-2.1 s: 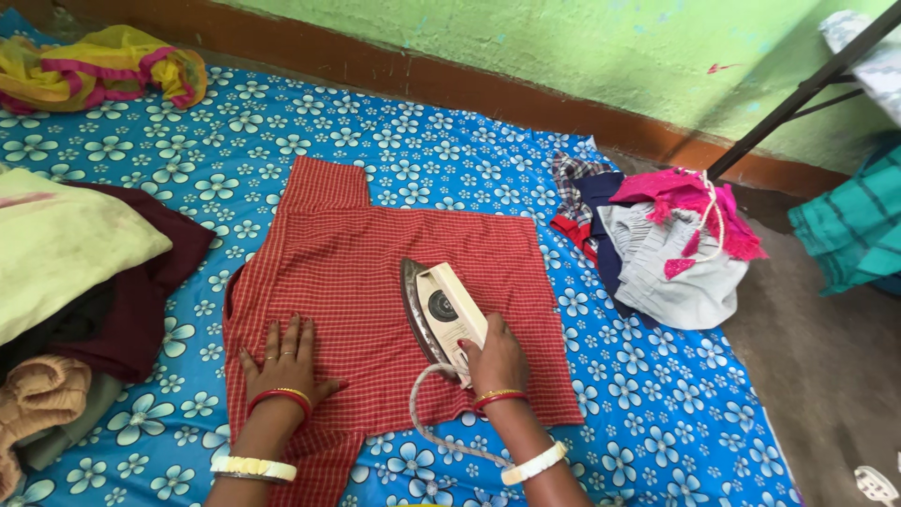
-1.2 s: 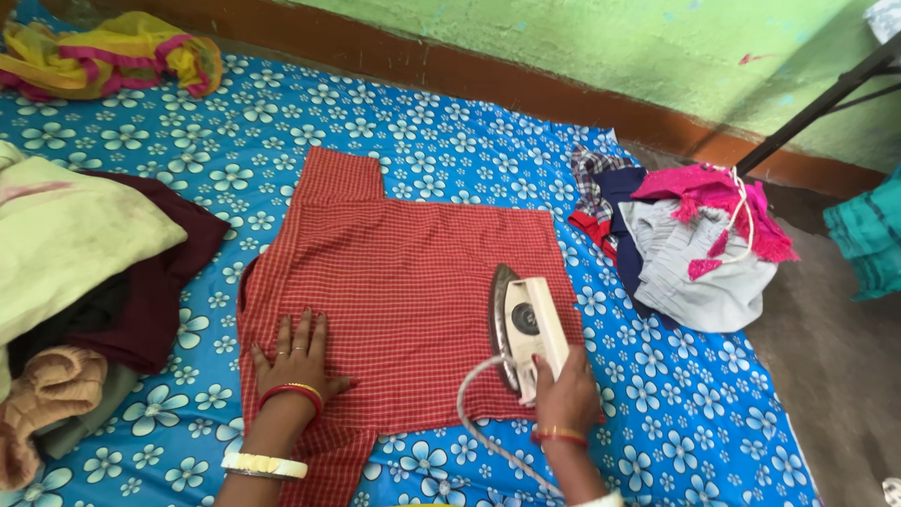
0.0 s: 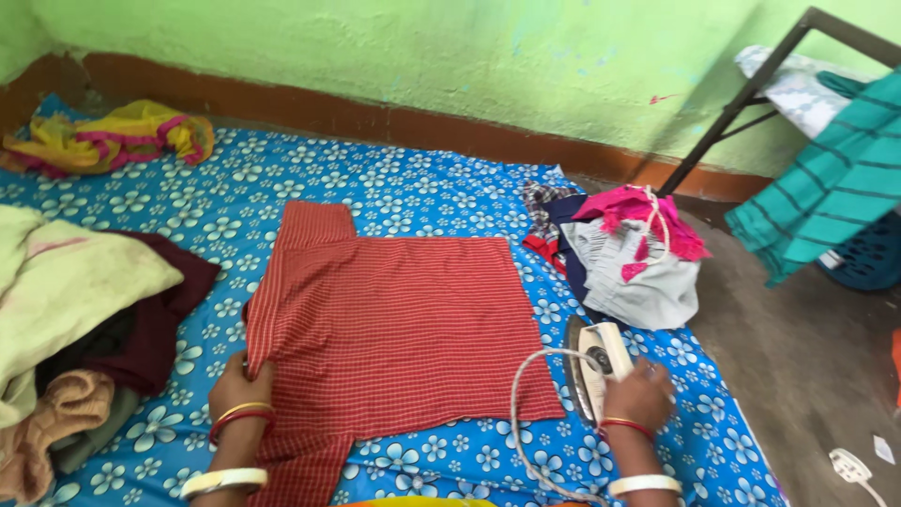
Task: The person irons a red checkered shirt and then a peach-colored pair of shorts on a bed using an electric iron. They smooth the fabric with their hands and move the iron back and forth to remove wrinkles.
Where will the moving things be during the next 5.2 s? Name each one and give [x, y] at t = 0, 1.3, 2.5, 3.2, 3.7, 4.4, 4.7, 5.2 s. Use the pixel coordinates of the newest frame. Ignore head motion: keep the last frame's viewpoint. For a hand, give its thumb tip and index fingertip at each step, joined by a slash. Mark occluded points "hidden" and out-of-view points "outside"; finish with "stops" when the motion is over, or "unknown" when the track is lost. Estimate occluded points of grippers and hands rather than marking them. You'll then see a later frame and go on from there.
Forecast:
red checkered shirt: [394, 331] [792, 139] [811, 202] stops
white electric iron: [598, 369] [605, 386] [584, 345] [619, 360] stops
peach-colored shorts: [56, 420] [56, 420] [56, 420] [3, 430] outside [323, 267] [411, 305] [433, 337]
left hand: [271, 363]/[248, 350] [387, 399]/[388, 379] [118, 370]/[62, 356] [58, 406]/[42, 405] outside outside [315, 345]/[318, 331] [371, 430]/[342, 407]
right hand: [610, 371]/[640, 357] [872, 46]/[889, 15] [605, 364]/[582, 338] [541, 416]/[509, 382] [528, 446]/[496, 428] [542, 461]/[506, 414] [541, 444]/[515, 400] [480, 427]/[460, 411]

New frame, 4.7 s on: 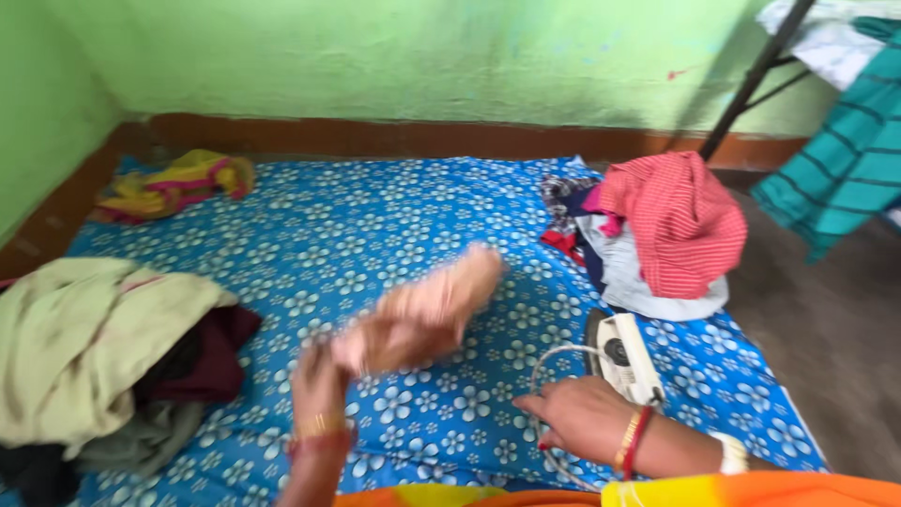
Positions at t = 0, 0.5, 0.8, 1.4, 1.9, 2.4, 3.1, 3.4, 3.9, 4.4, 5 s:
peach-colored shorts: [420, 317] [456, 344] [455, 342] [476, 332] [491, 398] [460, 350] [425, 303] [442, 325] [438, 334] [494, 211] [430, 338]
left hand: [334, 358]/[337, 345] [401, 434]/[375, 413] [417, 456]/[409, 435] [311, 264]/[304, 251] [478, 379]/[462, 346] [386, 303]/[366, 288] [303, 241]/[329, 228] [345, 276]/[359, 270] [357, 283]/[345, 265] [373, 157]/[378, 135] [368, 422]/[363, 393]
right hand: [544, 448]/[520, 405] [498, 431]/[479, 416] [484, 425]/[471, 380] [523, 238]/[511, 239] [488, 309]/[481, 305] [545, 266]/[563, 261] [531, 254]/[546, 231] [531, 264]/[551, 245] [557, 252]/[562, 249] [602, 209]/[613, 177] [469, 461]/[458, 436]

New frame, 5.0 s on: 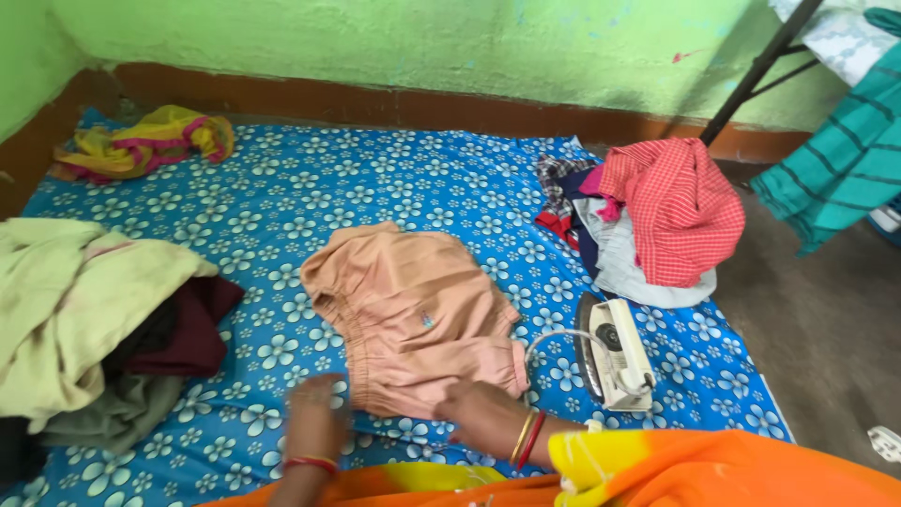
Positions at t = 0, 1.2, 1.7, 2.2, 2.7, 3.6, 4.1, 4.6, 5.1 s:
white electric iron: [614, 352] [614, 352] [614, 352] [606, 350] [621, 206] [356, 352] [440, 309] [416, 321] [416, 321]
peach-colored shorts: [415, 321] [410, 341] [412, 348] [412, 348] [412, 348] [412, 348] [412, 348] [412, 348] [391, 337]
left hand: [347, 404]/[342, 375] [344, 420]/[331, 415] [341, 418]/[319, 395] [362, 391]/[351, 379] [352, 370]/[337, 350] [308, 351]/[302, 337] [326, 360]/[309, 325] [301, 338]/[288, 320] [304, 327]/[291, 298]
right hand: [452, 446]/[442, 421] [513, 409]/[509, 391] [557, 332]/[565, 324] [621, 362]/[644, 337] [688, 223]/[701, 184] [386, 375]/[398, 345] [462, 320]/[478, 296] [454, 298]/[461, 302] [446, 250]/[456, 242]

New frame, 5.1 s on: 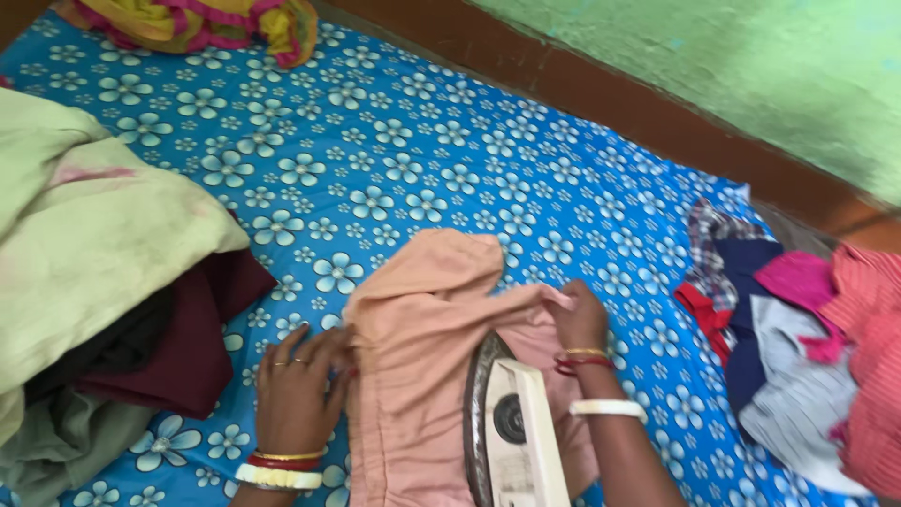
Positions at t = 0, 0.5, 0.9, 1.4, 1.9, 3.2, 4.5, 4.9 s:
white electric iron: [514, 430] [514, 430] [514, 430] [514, 430] [502, 434] [398, 331] [427, 340] [441, 308]
peach-colored shorts: [436, 380] [425, 373] [416, 375] outside stops
left hand: [350, 373]/[344, 328] [349, 354]/[329, 318] [317, 336]/[309, 328] [346, 365]/[347, 336] [379, 380]/[377, 357] [361, 403]/[360, 360] [360, 394]/[358, 363] [363, 394]/[361, 361]
right hand: [542, 298]/[555, 290] [453, 263]/[466, 237] [503, 200]/[514, 175] [492, 298]/[517, 272] [508, 440]/[531, 406] [442, 328]/[423, 269] [452, 335]/[460, 277] [470, 304]/[475, 245]

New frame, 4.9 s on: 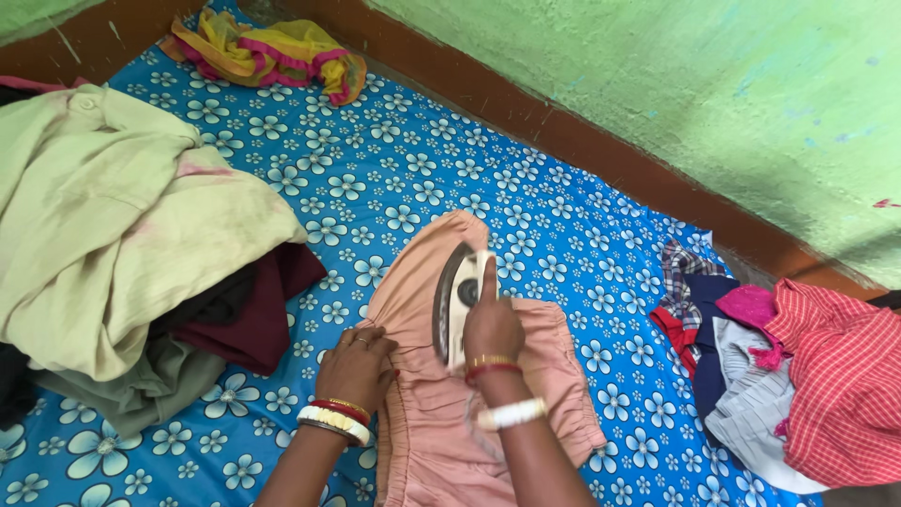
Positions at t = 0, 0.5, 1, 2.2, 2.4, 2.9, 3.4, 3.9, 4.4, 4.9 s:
white electric iron: [466, 303] [430, 352] [432, 287] [415, 339] [403, 346] [397, 307] [416, 410] [459, 396] [534, 382] [471, 432]
left hand: [392, 375]/[392, 346] [379, 362]/[368, 339] [375, 355]/[369, 338] [352, 351]/[356, 333] [349, 354]/[354, 332] [368, 363]/[355, 321] [364, 350]/[363, 320] [408, 413]/[402, 346] [408, 410]/[401, 341] [413, 413]/[418, 344]
right hand: [487, 305]/[494, 257] [440, 352]/[464, 300] [438, 284]/[456, 238] [429, 338]/[441, 283] [420, 352]/[426, 299] [408, 308]/[416, 258] [431, 410]/[447, 355] [476, 406]/[482, 355] [549, 388]/[564, 344] [486, 447]/[501, 389]

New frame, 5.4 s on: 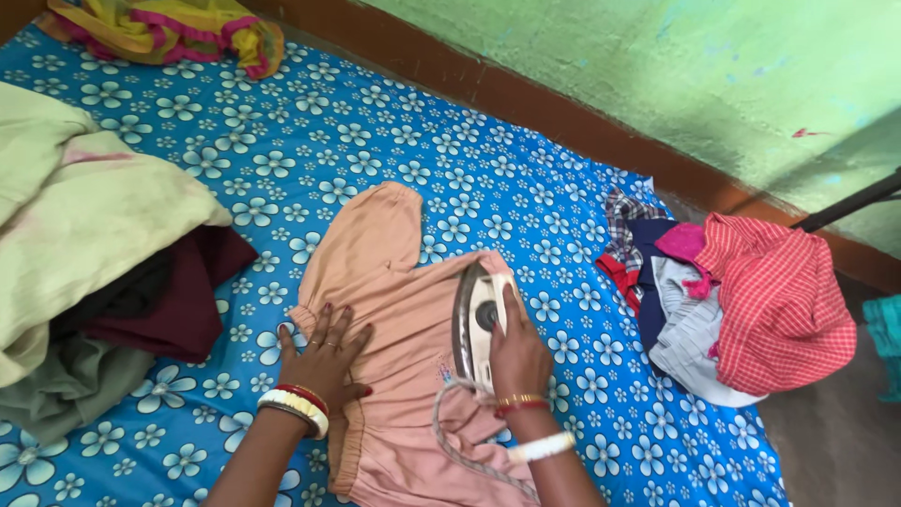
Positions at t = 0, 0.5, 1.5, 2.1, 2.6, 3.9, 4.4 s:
white electric iron: [486, 327] [467, 375] [480, 360] [513, 370] [504, 337] [483, 336] [433, 351]
left hand: [369, 392]/[369, 326] [369, 389]/[363, 324] [364, 386]/[360, 322] [361, 378]/[357, 320] [356, 372]/[358, 327] [370, 409]/[371, 327] [366, 409]/[370, 330]
right hand: [497, 327]/[510, 287] [474, 379]/[491, 333] [491, 364]/[506, 319] [528, 372]/[540, 327] [518, 339]/[531, 296] [491, 321]/[503, 281] [442, 346]/[450, 304]

